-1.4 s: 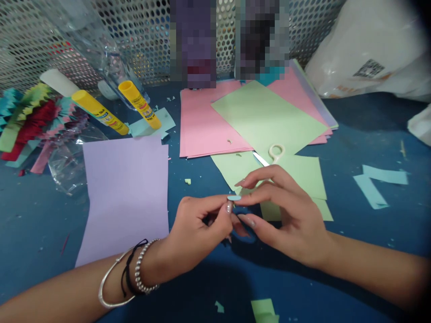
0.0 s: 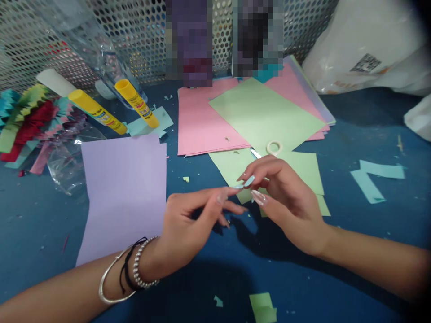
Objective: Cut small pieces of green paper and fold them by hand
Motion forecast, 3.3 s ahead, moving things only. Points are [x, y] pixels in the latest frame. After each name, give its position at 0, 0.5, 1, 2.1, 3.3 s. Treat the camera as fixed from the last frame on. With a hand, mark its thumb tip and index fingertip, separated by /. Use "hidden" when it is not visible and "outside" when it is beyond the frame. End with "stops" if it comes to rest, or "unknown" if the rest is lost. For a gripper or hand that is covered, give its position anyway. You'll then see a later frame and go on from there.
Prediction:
tiny folded green paper piece: [238, 186] [197, 187] [197, 187] hidden hidden
small green paper strip: [263, 308] [263, 308] hidden [244, 217] [252, 243]
left hand: [223, 195]/[238, 195] [193, 176]/[180, 148] [192, 181]/[182, 151] [253, 213]/[261, 224] [252, 220]/[246, 235]
right hand: [255, 192]/[253, 187] [257, 191]/[255, 185] outside/[262, 317] [246, 204]/[246, 213] [263, 219]/[261, 223]

